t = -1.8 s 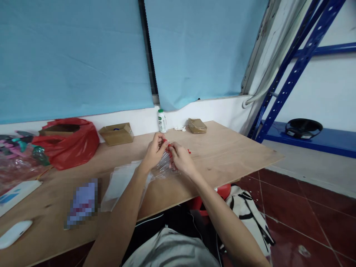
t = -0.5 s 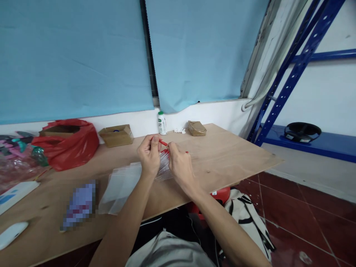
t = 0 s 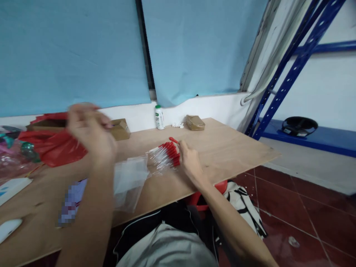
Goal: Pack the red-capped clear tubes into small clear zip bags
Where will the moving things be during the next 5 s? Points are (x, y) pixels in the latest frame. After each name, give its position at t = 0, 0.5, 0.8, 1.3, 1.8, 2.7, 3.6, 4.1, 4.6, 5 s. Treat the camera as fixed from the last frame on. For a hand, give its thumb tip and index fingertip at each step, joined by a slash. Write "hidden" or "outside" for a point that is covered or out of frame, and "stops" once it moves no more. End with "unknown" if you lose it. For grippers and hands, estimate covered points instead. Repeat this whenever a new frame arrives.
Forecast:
red cap: (174, 140) (162, 148) (164, 148) (161, 148) (160, 143) (158, 135) (170, 151) hidden hidden hidden
red cap: hidden hidden hidden hidden hidden hidden hidden hidden (184, 151) (164, 140)
clear tube: hidden hidden hidden hidden hidden (164, 160) (175, 158) hidden hidden hidden
left hand: (95, 104)/(107, 110) (162, 148)/(159, 156) (163, 150)/(155, 160) (160, 144)/(155, 156) (116, 127)/(116, 142) (161, 136)/(161, 137) (175, 153)/(174, 152) (179, 157)/(180, 152) (175, 152)/(176, 150) (166, 144)/(167, 138)
right hand: (184, 153)/(179, 151) (173, 152)/(168, 150) (174, 154)/(169, 153) (175, 152)/(170, 151) (185, 147)/(183, 145) (165, 163)/(164, 164) (176, 165)/(176, 161) (185, 152)/(185, 152) (186, 151)/(185, 151) (172, 148)/(168, 143)

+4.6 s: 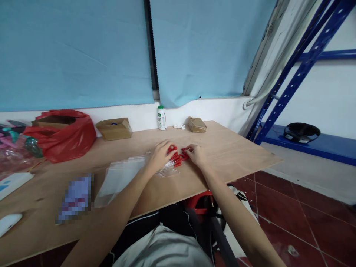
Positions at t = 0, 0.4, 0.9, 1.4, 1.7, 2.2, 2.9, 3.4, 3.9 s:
red cap: (184, 151) (165, 139) (161, 147) (165, 146) (162, 144) (162, 144) hidden hidden hidden
left hand: (175, 151)/(176, 149) (167, 142)/(168, 137) (165, 148)/(164, 151) (165, 146)/(160, 154) (165, 143)/(158, 153) (164, 138)/(160, 151) (162, 144)/(162, 151) (160, 148)/(162, 152) (162, 149)/(166, 151)
right hand: (186, 150)/(185, 150) (173, 147)/(169, 142) (170, 153)/(167, 151) (177, 154)/(172, 152) (179, 154)/(175, 151) (181, 152)/(176, 150) (169, 146)/(168, 145) (164, 147)/(164, 147) (164, 148)/(166, 147)

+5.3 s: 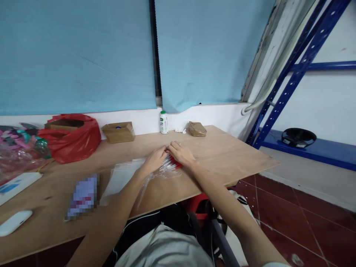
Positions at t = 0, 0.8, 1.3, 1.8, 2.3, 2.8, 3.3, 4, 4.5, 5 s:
red cap: hidden (166, 147) (145, 139) (155, 142) (158, 142) (164, 149) (168, 148) hidden hidden hidden
red cap: hidden hidden hidden hidden hidden hidden hidden hidden (172, 145) (162, 145)
clear tube: hidden hidden hidden hidden (169, 169) (169, 177) (174, 148) hidden hidden hidden
left hand: (165, 152)/(168, 154) (165, 149)/(169, 149) (148, 143)/(151, 140) (157, 141)/(159, 140) (160, 143)/(160, 143) (169, 149)/(167, 150) (171, 150)/(171, 148) (171, 153)/(173, 150) (172, 150)/(171, 150) (168, 146)/(167, 147)
right hand: (168, 151)/(169, 151) (171, 147)/(171, 147) (184, 137)/(183, 138) (171, 150)/(170, 149) (170, 169)/(169, 168) (170, 179)/(172, 174) (176, 148)/(175, 147) (177, 149)/(179, 152) (172, 145)/(172, 144) (169, 150)/(169, 150)

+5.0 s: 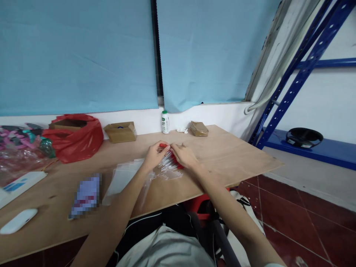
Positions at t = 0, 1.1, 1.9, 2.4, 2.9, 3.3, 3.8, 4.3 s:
red cap: (164, 145) (165, 147) (155, 141) (148, 137) (165, 150) (168, 153) stops
left hand: (170, 147)/(169, 147) (165, 145)/(159, 154) unknown
right hand: (171, 150)/(171, 150) (174, 153)/(172, 152) (179, 149)/(180, 148) (182, 145)/(181, 147) (176, 180)/(177, 178) (174, 174)/(176, 163) (178, 179)/(177, 176) (173, 177)/(175, 173)

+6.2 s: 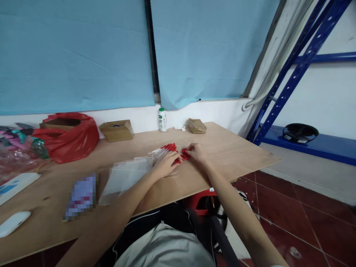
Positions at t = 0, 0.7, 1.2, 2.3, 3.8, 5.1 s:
red cap: (185, 151) (167, 142) (161, 145) hidden (171, 152) (177, 159)
left hand: (180, 163)/(182, 162) (165, 143)/(164, 142) (161, 144)/(160, 144) unknown
right hand: (186, 152)/(187, 151) (171, 145)/(167, 141) (167, 148)/(166, 148) (186, 140)/(187, 141) (175, 153)/(176, 152) (186, 159)/(188, 158)

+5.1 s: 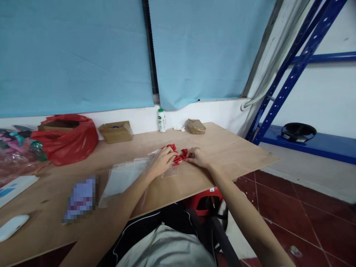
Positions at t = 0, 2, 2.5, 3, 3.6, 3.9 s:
red cap: (185, 156) (114, 127) (152, 144) (162, 150) (172, 150) (176, 161)
clear tube: hidden hidden hidden (167, 172) (178, 150) hidden
left hand: (175, 157)/(180, 156) (108, 126)/(110, 138) (156, 145)/(156, 145) (166, 152)/(166, 151) (176, 152)/(176, 153) (181, 163)/(182, 163)
right hand: (185, 160)/(187, 159) (178, 147)/(177, 146) (166, 154)/(166, 157) (169, 173)/(170, 171) (180, 151)/(181, 151) (189, 148)/(191, 151)

